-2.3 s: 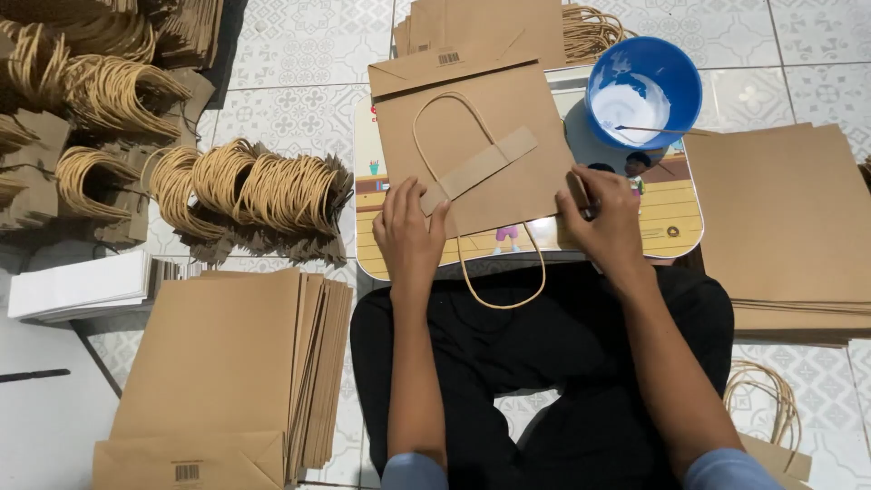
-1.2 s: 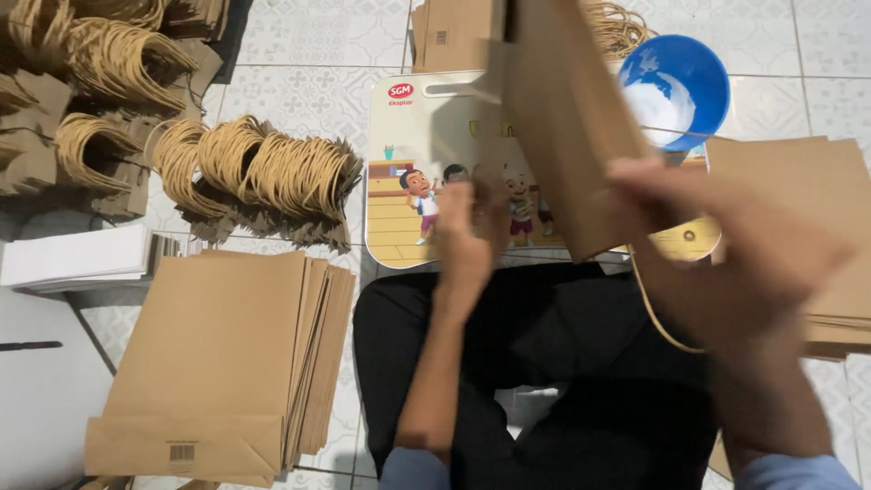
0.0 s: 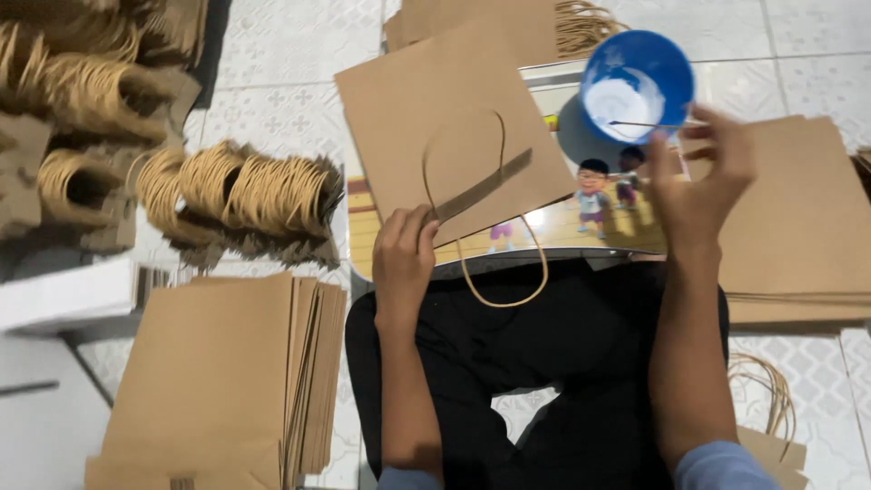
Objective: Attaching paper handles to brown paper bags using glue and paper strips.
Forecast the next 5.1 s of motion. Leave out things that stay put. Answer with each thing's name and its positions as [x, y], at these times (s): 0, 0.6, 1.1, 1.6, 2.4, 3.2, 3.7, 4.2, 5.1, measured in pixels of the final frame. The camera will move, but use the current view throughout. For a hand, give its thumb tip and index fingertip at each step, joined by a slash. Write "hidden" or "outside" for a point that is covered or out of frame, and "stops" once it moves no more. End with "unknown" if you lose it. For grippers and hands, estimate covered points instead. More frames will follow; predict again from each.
twisted paper handle with strip: [476, 181] [496, 163] [497, 162] [494, 164] [496, 163] [496, 165] [497, 165] [498, 170] [547, 150]
thin wooden glue stick: [653, 125] [677, 115] [684, 94] [692, 108] [683, 113] [671, 116] [678, 120] [674, 125] [704, 118]
left hand: [433, 225]/[429, 209] [472, 207]/[462, 201] [473, 207]/[463, 202] [471, 207]/[462, 203] [471, 208]/[460, 203] [471, 207]/[462, 204] [474, 211]/[467, 202] [466, 207]/[462, 195] [502, 179]/[497, 161]
right hand: [659, 136]/[692, 107] [703, 127]/[712, 123] [693, 100]/[702, 98] [712, 109]/[736, 100] [688, 106]/[698, 116] [674, 115]/[686, 117] [699, 117]/[721, 110] [685, 121]/[702, 115] [738, 112]/[750, 118]

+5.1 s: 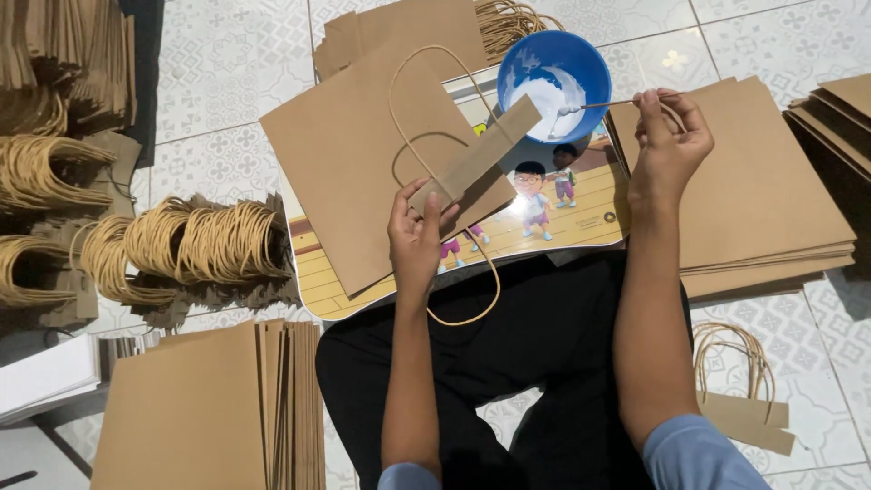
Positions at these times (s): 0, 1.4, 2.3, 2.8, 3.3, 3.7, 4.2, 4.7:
thin wooden glue stick: [612, 103] [621, 96] [558, 123] [488, 158] [496, 155] stops
left hand: [431, 195]/[426, 176] [438, 201]/[434, 183] [433, 197]/[431, 180] [413, 198]/[420, 177] stops
right hand: [647, 90]/[660, 94] [659, 95]/[663, 96] [596, 107]/[603, 110] [519, 136]/[531, 138] [525, 135]/[537, 135] stops

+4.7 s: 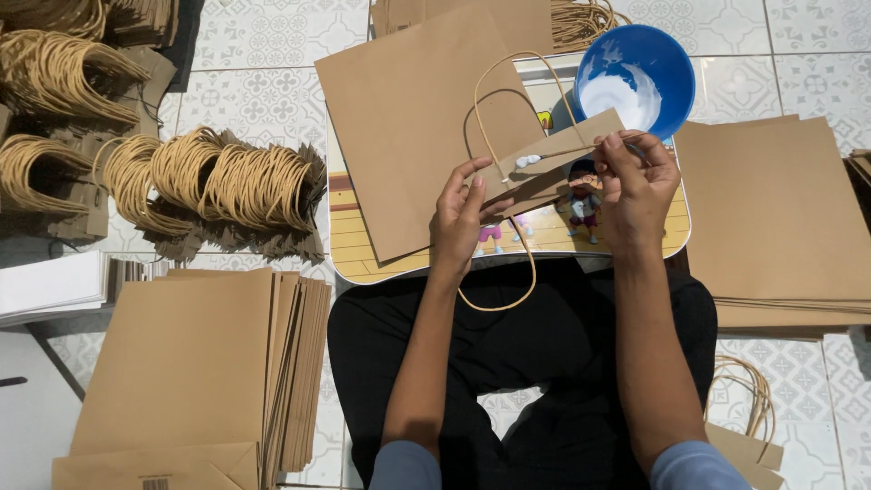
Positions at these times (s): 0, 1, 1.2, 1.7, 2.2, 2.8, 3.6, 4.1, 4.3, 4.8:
thin wooden glue stick: [576, 150] [589, 146] [594, 144] [592, 146] [592, 148] [604, 145] [615, 144] [625, 143] stops
right hand: [612, 136]/[623, 136] [628, 133]/[637, 136] [636, 132]/[643, 133] [633, 133]/[640, 134] [629, 135]/[639, 137] [645, 133]/[651, 135] [653, 132]/[661, 136] [664, 130]/[673, 134] stops

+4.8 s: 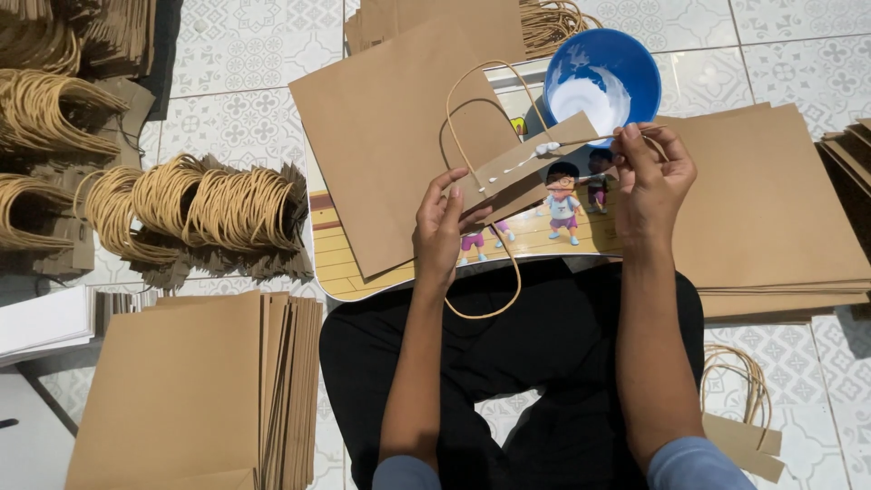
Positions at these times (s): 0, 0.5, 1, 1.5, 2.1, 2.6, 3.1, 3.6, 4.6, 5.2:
twisted paper handle with strip: [519, 159] [518, 158] [513, 154] [501, 154] stops
thin wooden glue stick: [596, 139] [603, 137] [606, 136] [524, 164] [515, 164] [513, 168] [536, 157] [562, 144] [600, 129] [564, 145]
left hand: [454, 188]/[461, 166] [452, 188]/[460, 166] [448, 186]/[455, 167] [434, 191]/[444, 174] stops
right hand: [630, 125]/[642, 128] [639, 122]/[649, 128] [649, 121]/[655, 125] [555, 147]/[563, 146] [540, 149]/[551, 145] [537, 152]/[550, 149] [562, 137]/[575, 137] [592, 127]/[607, 128] [638, 121]/[650, 121] [590, 129]/[605, 131]

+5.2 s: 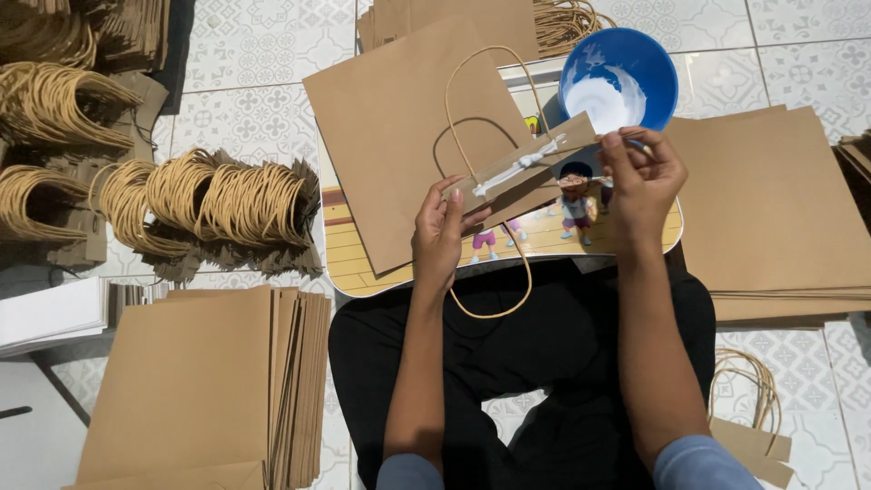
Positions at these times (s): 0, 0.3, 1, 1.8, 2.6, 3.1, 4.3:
thin wooden glue stick: [581, 147] [615, 135] [552, 164] [587, 150] [592, 152] [601, 150] [618, 143]
right hand: [608, 132]/[623, 134] [655, 120]/[669, 125] [578, 148]/[592, 148] [619, 136]/[631, 138] [630, 134]/[642, 136] [634, 135]/[648, 138] [649, 132]/[662, 135]

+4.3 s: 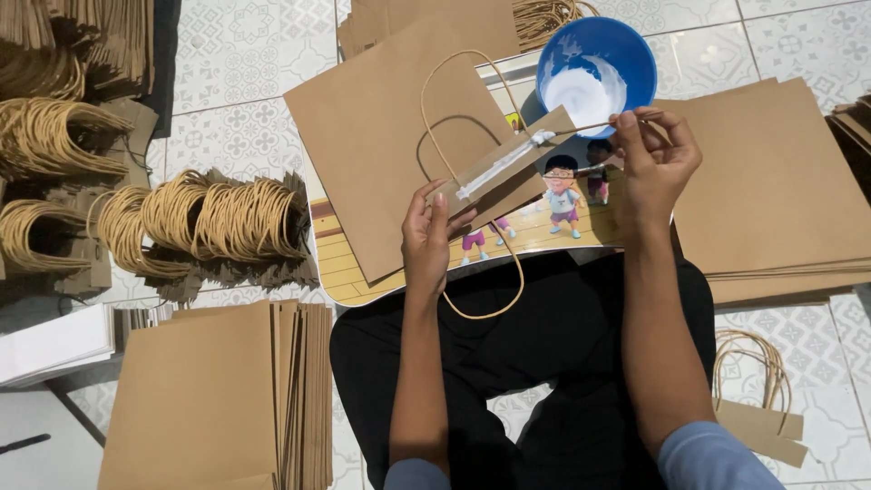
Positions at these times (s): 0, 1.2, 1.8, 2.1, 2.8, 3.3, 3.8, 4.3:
twisted paper handle with strip: [499, 158] [501, 161] [499, 160] [486, 162] [459, 175] [458, 178] [464, 177] [478, 197]
thin wooden glue stick: [595, 125] [587, 147] [578, 150] [545, 166] [468, 192] [467, 198] [528, 151] [623, 111]
left hand: [437, 195]/[445, 177] [440, 200]/[447, 183] [438, 200]/[446, 184] [421, 208]/[430, 189] [401, 214]/[414, 194] [401, 215]/[414, 195] [405, 217]/[418, 199] [399, 224]/[416, 208]
right hand: [625, 111]/[639, 113] [597, 155]/[620, 148] [598, 150]/[621, 146] [586, 148]/[605, 139] [484, 181]/[497, 170] [485, 188]/[498, 179] [560, 139]/[578, 132] [631, 104]/[679, 80]

